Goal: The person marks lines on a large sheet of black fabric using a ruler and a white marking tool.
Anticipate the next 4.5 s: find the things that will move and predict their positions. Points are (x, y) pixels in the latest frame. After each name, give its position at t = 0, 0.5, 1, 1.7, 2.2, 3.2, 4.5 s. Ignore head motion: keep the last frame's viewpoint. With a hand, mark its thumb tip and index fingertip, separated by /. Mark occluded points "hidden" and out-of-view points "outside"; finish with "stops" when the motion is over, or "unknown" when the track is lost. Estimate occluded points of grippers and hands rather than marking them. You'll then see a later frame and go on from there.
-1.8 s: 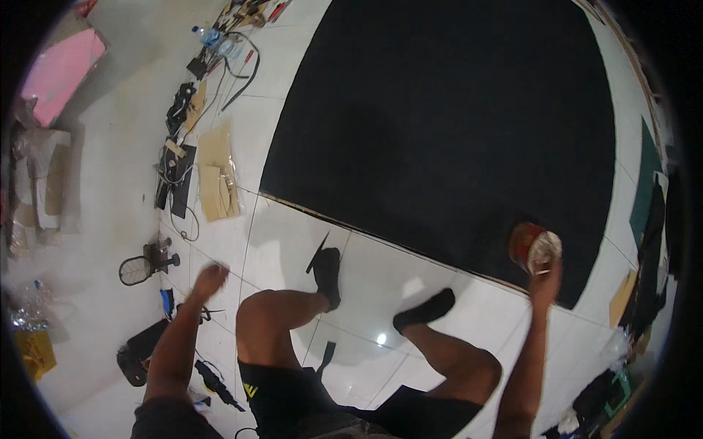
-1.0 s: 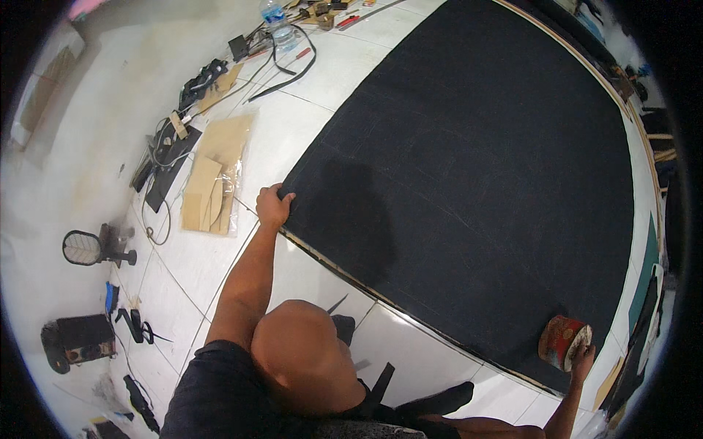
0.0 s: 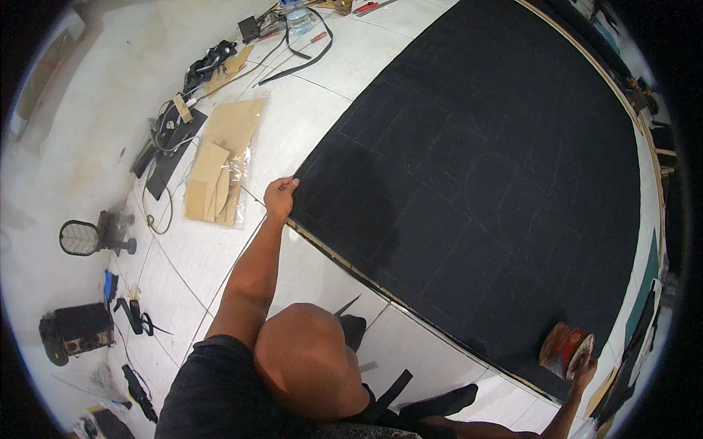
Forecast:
left hand: (298, 181)/(293, 178) (299, 181)/(295, 180) (297, 181)/(293, 179) (345, 222)/(337, 198) (353, 232)/(336, 200) (230, 250)/(214, 250) (241, 256)/(224, 257)
right hand: (590, 352)/(586, 358) (590, 351)/(587, 357) (580, 353)/(579, 359) (539, 380)/(550, 384) (527, 374)/(537, 379) (525, 152)/(530, 150) (348, 174)/(351, 133)

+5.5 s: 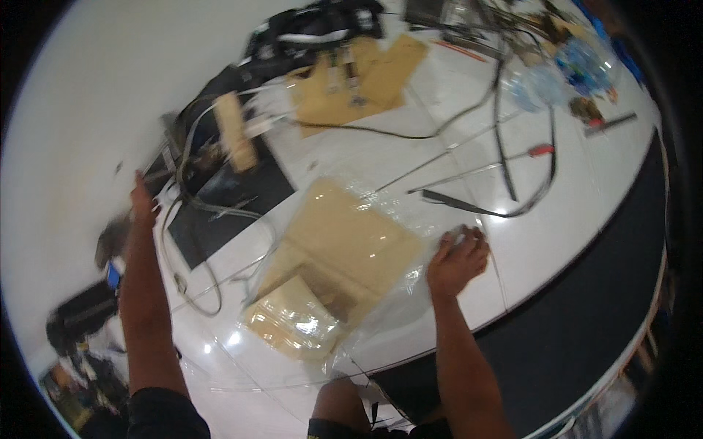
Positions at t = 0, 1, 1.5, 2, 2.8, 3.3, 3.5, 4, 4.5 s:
metal fabric clamp with long bar: hidden hidden (320, 355) outside (502, 410) stops
metal fabric clamp with long bar: hidden hidden (302, 425) outside (417, 427) (465, 416) (476, 401) (488, 377) (468, 327)
left hand: (144, 175)/(149, 182) (97, 203)/(89, 212) (325, 436)/(317, 429) outside (422, 429)/(424, 422) (459, 415)/(470, 407) (453, 382)/(464, 363) (424, 355)/(422, 325) (425, 355)/(421, 330)
right hand: (447, 236)/(466, 227) (438, 232)/(459, 223) outside/(406, 435) outside (515, 433)/(517, 433) (479, 427)/(477, 415) (491, 405)/(487, 400) (480, 371)/(489, 371) (468, 324)/(476, 324)

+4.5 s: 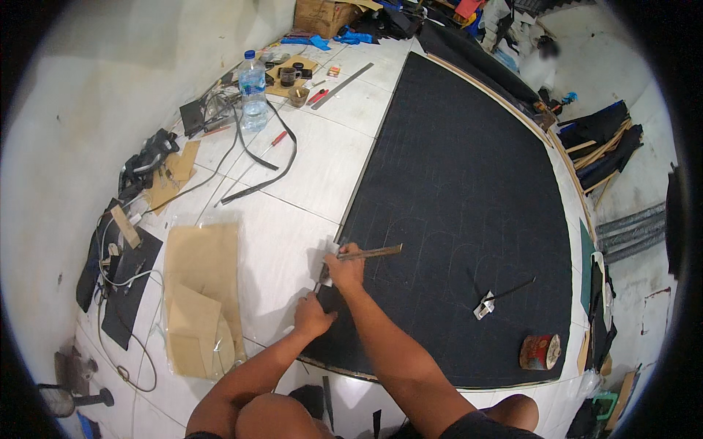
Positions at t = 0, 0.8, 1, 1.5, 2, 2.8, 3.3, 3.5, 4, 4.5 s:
metal fabric clamp with long bar: (335, 260) (328, 265) (325, 270) (343, 265) (336, 270) (334, 271) (332, 269) (335, 272) (338, 269) (341, 272)
left hand: (336, 314)/(312, 298) (346, 304)/(334, 296) (340, 305)/(323, 297) (327, 296)/(324, 280) (321, 297)/(317, 278) (326, 297)/(321, 270) (327, 297)/(319, 271) (329, 294)/(323, 268) (327, 290)/(325, 267) (331, 293)/(329, 268)
right hand: (328, 255)/(340, 255) (336, 258)/(346, 257) (329, 261)/(342, 260) (322, 272)/(331, 260) (326, 271)/(336, 274) (333, 273)/(337, 279) (332, 283)/(333, 282) (337, 270)/(341, 278) (337, 267)/(339, 280) (345, 270)/(350, 281)

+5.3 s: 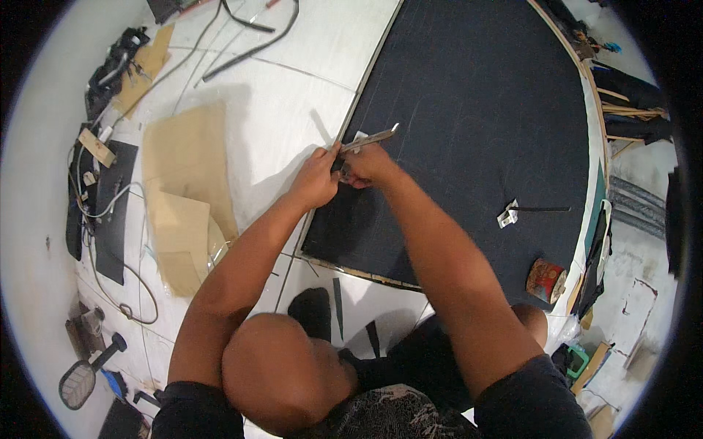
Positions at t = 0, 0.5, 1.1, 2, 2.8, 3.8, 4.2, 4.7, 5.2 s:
metal fabric clamp with long bar: (510, 213) (510, 213) (512, 209) (551, 381) (580, 341) (578, 269) (567, 269) stops
left hand: (336, 173)/(336, 141) (353, 160)/(333, 140) (317, 170)/(300, 149) (508, 392)/(488, 385) (559, 376)/(555, 371) (561, 293)/(553, 293) (549, 293)/(544, 289) (553, 289)/(550, 288) (553, 288)/(549, 287)
right hand: (343, 168)/(348, 172) (369, 177)/(380, 178) (518, 201)/(525, 194) (563, 393)/(557, 392) (582, 348)/(581, 346) (580, 278)/(579, 275) (570, 271)/(571, 269) (567, 270)/(565, 271) (571, 270)/(572, 271)

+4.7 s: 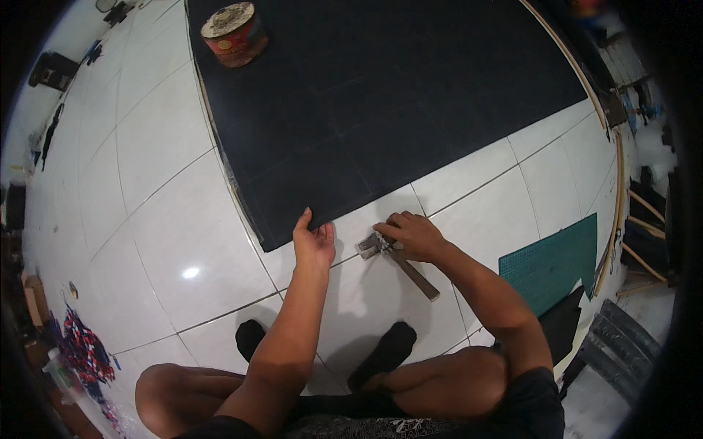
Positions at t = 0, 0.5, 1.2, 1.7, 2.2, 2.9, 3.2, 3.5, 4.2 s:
metal fabric clamp with long bar: (382, 246) (362, 195) (361, 201) (357, 227) (357, 195) (378, 188) stops
left hand: (307, 206)/(309, 208) (312, 210)/(313, 216) (352, 203)/(347, 192) (347, 214)/(343, 204) (344, 211)/(336, 186) (332, 209)/(326, 176) (319, 215)/(307, 182) (153, 322)/(137, 289) unknown
right hand: (399, 250)/(380, 227) (381, 203)/(367, 179) (365, 199)/(361, 188) (352, 213)/(353, 203) (374, 200)/(373, 181) (461, 248)/(458, 234) (482, 370)/(469, 366) outside/(530, 434) (630, 359)/(622, 367)

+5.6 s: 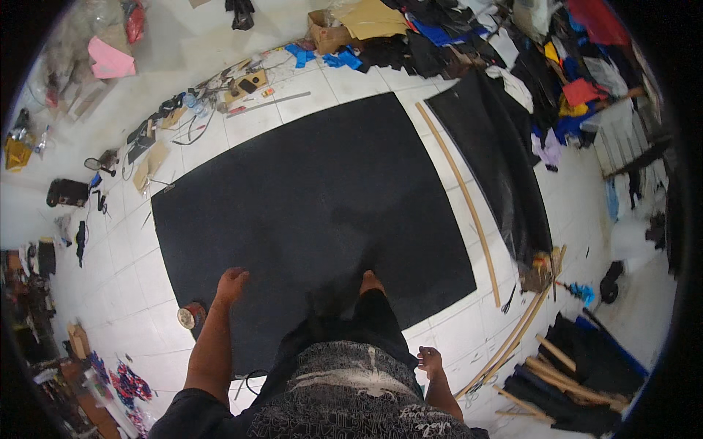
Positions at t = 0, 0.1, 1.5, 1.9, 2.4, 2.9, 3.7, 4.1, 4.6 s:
dark metal clamp with square base: hidden hidden hidden hidden hidden (242, 74) (219, 69) (241, 124) (234, 211)
left hand: (247, 275)/(243, 273) (249, 259)/(245, 257) (241, 180)/(247, 188) (217, 151)/(223, 159) (298, 107)/(312, 111) (313, 87)/(326, 89) (355, 91)/(358, 89) (373, 134)/(374, 134) (379, 141)/(381, 139)
right hand: (419, 346)/(419, 349) (425, 326)/(426, 327) (302, 67)/(308, 69) (241, 67)/(245, 67) (241, 79)/(237, 81) (235, 80)/(233, 82) (219, 71)/(217, 73) (239, 120)/(236, 125) (237, 202)/(237, 207)

